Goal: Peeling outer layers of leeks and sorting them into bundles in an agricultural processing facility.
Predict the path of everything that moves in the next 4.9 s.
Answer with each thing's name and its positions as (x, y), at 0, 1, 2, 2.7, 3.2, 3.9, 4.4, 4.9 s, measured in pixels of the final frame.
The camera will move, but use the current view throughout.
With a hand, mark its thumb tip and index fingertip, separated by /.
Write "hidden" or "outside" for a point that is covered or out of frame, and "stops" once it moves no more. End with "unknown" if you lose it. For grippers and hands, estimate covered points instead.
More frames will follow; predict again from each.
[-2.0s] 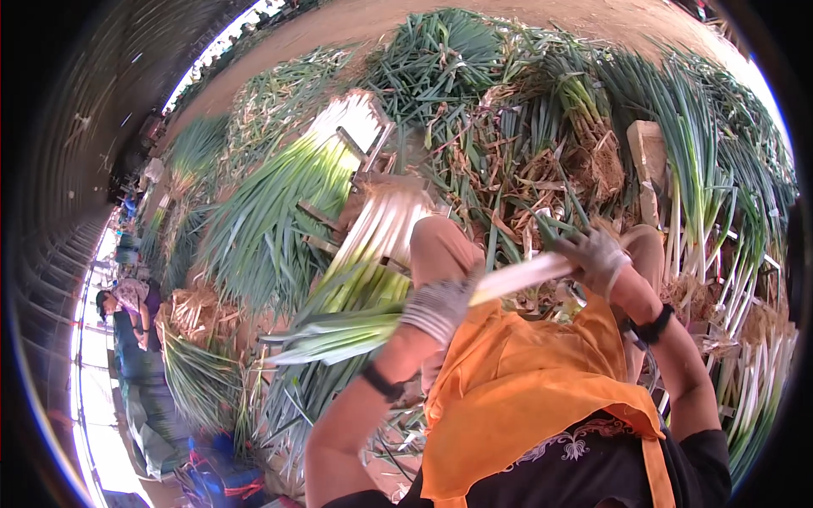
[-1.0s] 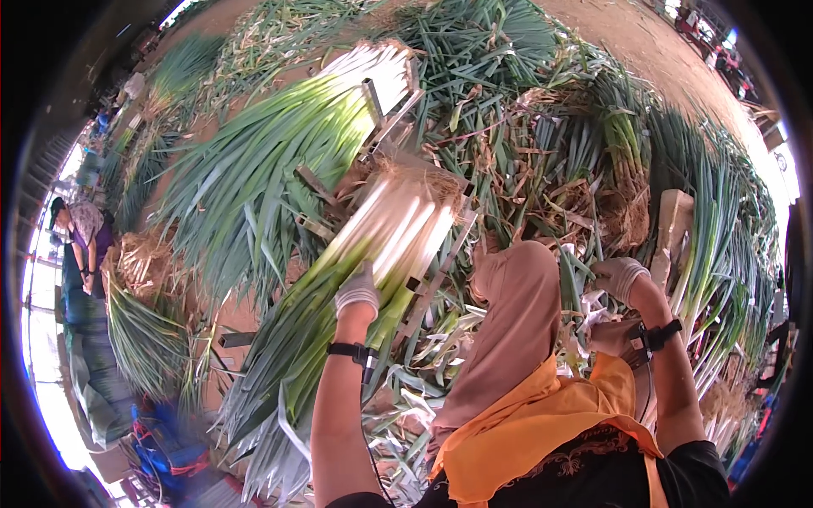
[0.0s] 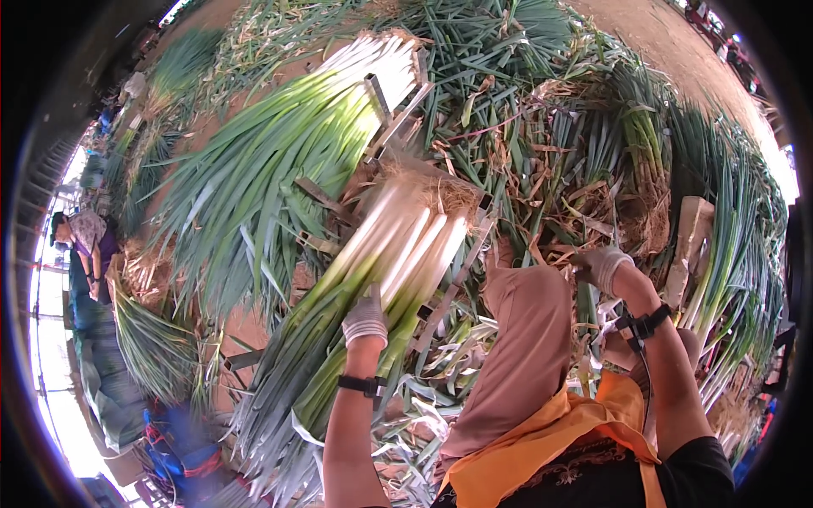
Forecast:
left hand: (381, 311)/(372, 285) (377, 354)/(350, 330) (361, 343)/(356, 335) (360, 313)/(359, 317) (372, 315)/(368, 317) (345, 310)/(337, 310) (581, 180)/(579, 177) (561, 165)/(560, 166)
right hand: (582, 273)/(576, 262) (421, 254)/(419, 252) (429, 250)/(427, 249) (428, 242)/(433, 240) (436, 243)/(437, 242) (593, 285)/(589, 278) (593, 278)/(594, 268) (529, 325)/(530, 316)

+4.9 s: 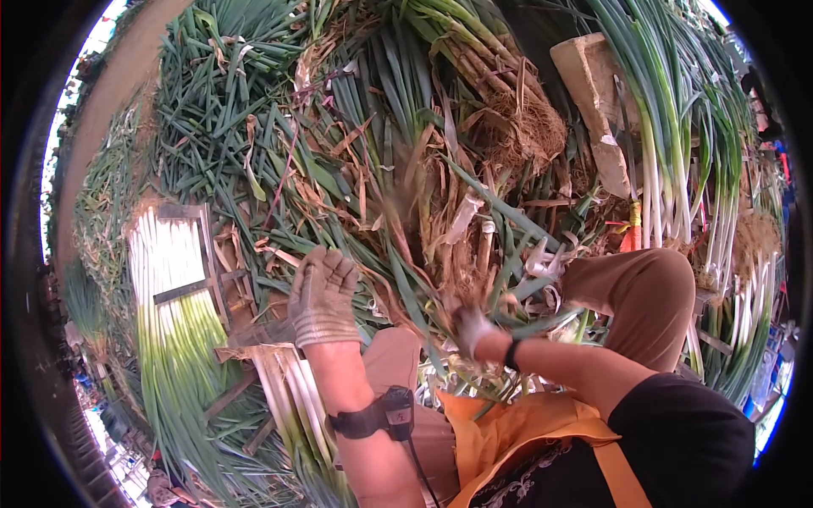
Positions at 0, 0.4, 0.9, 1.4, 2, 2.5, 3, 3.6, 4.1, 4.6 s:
large thick leek: (414, 133) (414, 133) hidden hidden (377, 205) (428, 209) (476, 429) (426, 495) (590, 467) (532, 486)
left hand: (314, 261)/(321, 250) (314, 272)/(322, 261) (349, 276)/(359, 267) (362, 272)/(370, 263) (358, 267)/(364, 259) (346, 370)/(345, 354) (337, 490)/(333, 479) outside/(449, 507) outside/(562, 494) (526, 496)/(546, 466)
right hand: (464, 341)/(461, 326) (418, 273)/(417, 266) (411, 251)/(408, 259) (475, 179)/(468, 188) (439, 227)/(430, 232) (494, 257)/(480, 263) (503, 447)/(494, 444) (533, 474)/(527, 457) (526, 459)/(511, 444) outside/(547, 501)

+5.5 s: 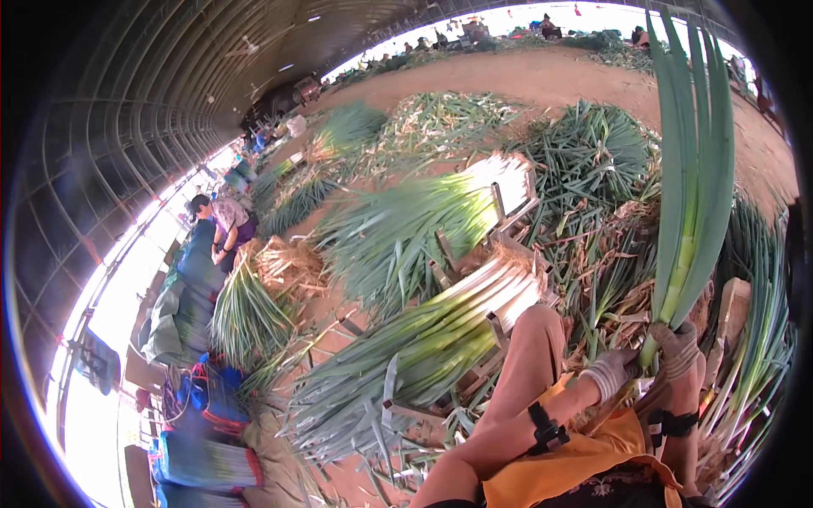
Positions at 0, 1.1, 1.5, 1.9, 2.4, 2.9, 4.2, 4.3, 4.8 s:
large thick leek: (672, 295) (654, 286) (650, 293) (655, 297) (652, 299) (632, 254) (663, 277) (666, 279) (594, 266)
left hand: (635, 367)/(637, 358) (631, 362)/(630, 368) (629, 366)/(629, 366) (634, 365)/(635, 365) (638, 374)/(637, 375) (579, 349)/(580, 349) (627, 411)/(629, 407) (622, 383)/(621, 377) (599, 272)/(600, 273)
right hand: (655, 328)/(655, 322) (663, 320)/(639, 312) (656, 322)/(634, 314) (661, 324)/(638, 317) (659, 337)/(635, 325) (637, 293)/(626, 289) (653, 294)/(650, 291) (657, 299)/(652, 296) (597, 380)/(603, 349)

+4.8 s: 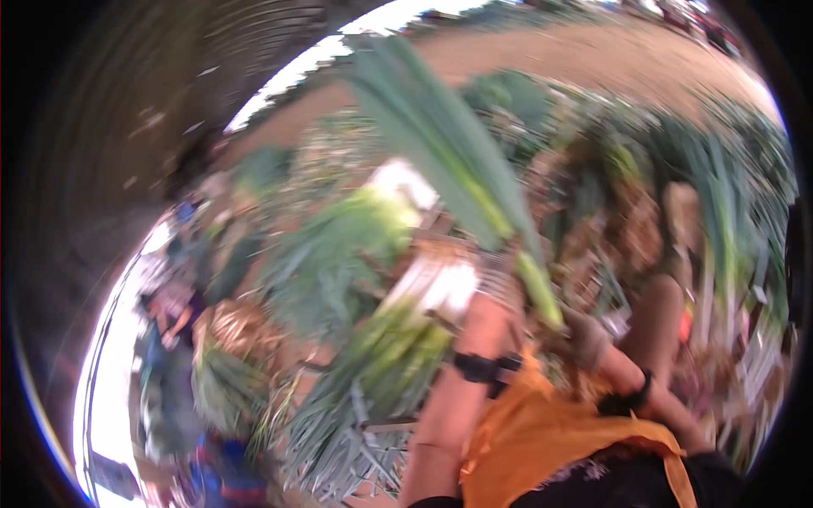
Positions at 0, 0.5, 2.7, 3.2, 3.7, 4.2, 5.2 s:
large thick leek: (508, 237) (387, 243) (333, 215) (441, 222) (473, 251) (460, 253) (482, 222)
left hand: (516, 242)/(519, 241) (391, 249)/(393, 243) (353, 201)/(329, 184) (456, 228)/(460, 200) (449, 236)/(481, 205) (438, 236)/(467, 204) (461, 208)/(487, 202)
right hand: (548, 345)/(545, 313) (588, 340)/(589, 337) (609, 361)/(609, 357) (507, 352)/(508, 315) (546, 361)/(528, 349) (573, 327)/(563, 337) (581, 366)/(555, 367)

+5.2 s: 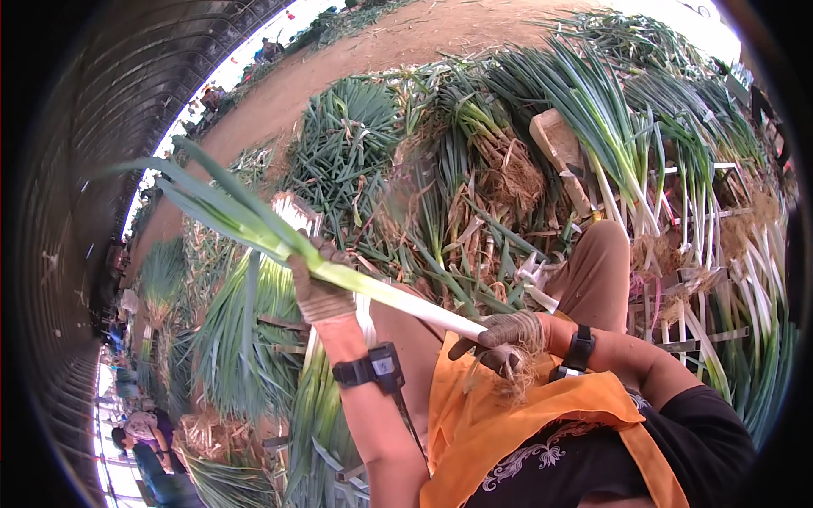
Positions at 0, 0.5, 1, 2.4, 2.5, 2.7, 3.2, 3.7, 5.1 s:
large thick leek: (309, 263) (335, 258) (327, 321) (345, 398) (340, 403) (247, 489) (304, 391) (310, 379) (319, 365)
left hand: (287, 259)/(311, 238) (327, 248)/(339, 241) (310, 310)/(321, 302) (349, 395)/(342, 386) (342, 400)/(337, 395) (241, 489)/(237, 483) (293, 403)/(290, 400) (306, 383)/(301, 381) (317, 377)/(301, 373)
right hand: (480, 346)/(459, 355) (492, 300)/(486, 290) (519, 326)/(520, 324) (433, 316)/(425, 303) (429, 322)/(420, 307) (363, 336)/(344, 315) (507, 277)/(510, 270) (487, 276)/(478, 254) (525, 292)/(529, 296)

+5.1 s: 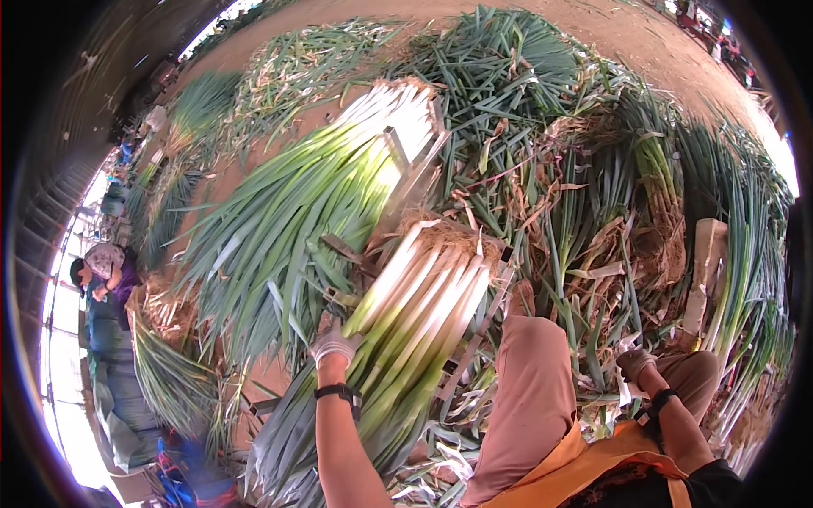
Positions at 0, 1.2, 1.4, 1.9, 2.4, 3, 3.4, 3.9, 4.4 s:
slender leek with muddy roots: (558, 260) (558, 260) (558, 260) (558, 260) (565, 239) (676, 274) (640, 340) (699, 385) hidden
left hand: (354, 340)/(331, 323) (346, 329)/(340, 324) (346, 330)/(339, 323) (345, 331)/(336, 321) (351, 330)/(339, 324) (336, 328)/(319, 309) (499, 319)/(495, 307) (642, 320)/(635, 314) (676, 408)/(674, 388)
right hand: (614, 367)/(614, 372) (595, 391)/(596, 390) (577, 386)/(579, 379) (542, 334)/(547, 332) (565, 310)/(560, 312) (655, 326)/(644, 316) (624, 329)/(612, 328) (610, 419)/(606, 406) (649, 435)/(639, 411)

